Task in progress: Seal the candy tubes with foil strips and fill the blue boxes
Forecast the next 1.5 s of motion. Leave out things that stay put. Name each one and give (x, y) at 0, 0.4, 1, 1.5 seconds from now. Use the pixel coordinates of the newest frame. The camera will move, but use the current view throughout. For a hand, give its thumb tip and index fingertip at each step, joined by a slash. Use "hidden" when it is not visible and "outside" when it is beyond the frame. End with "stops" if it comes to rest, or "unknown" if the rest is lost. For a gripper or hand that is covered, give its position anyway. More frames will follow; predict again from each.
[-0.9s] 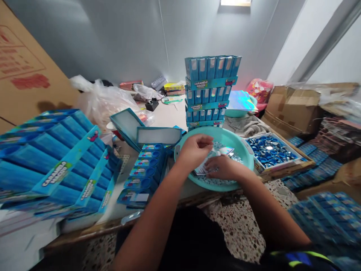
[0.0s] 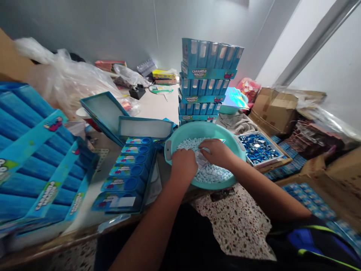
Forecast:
clear sheet of foil strips: (202, 158) (206, 156) (136, 179) (139, 177)
left hand: (191, 159)/(191, 157) (189, 156)/(190, 144) (115, 173)/(116, 162) (115, 189)/(117, 176)
right hand: (202, 150)/(198, 150) (193, 149)/(188, 146) (140, 160)/(138, 166) (147, 163)/(144, 171)

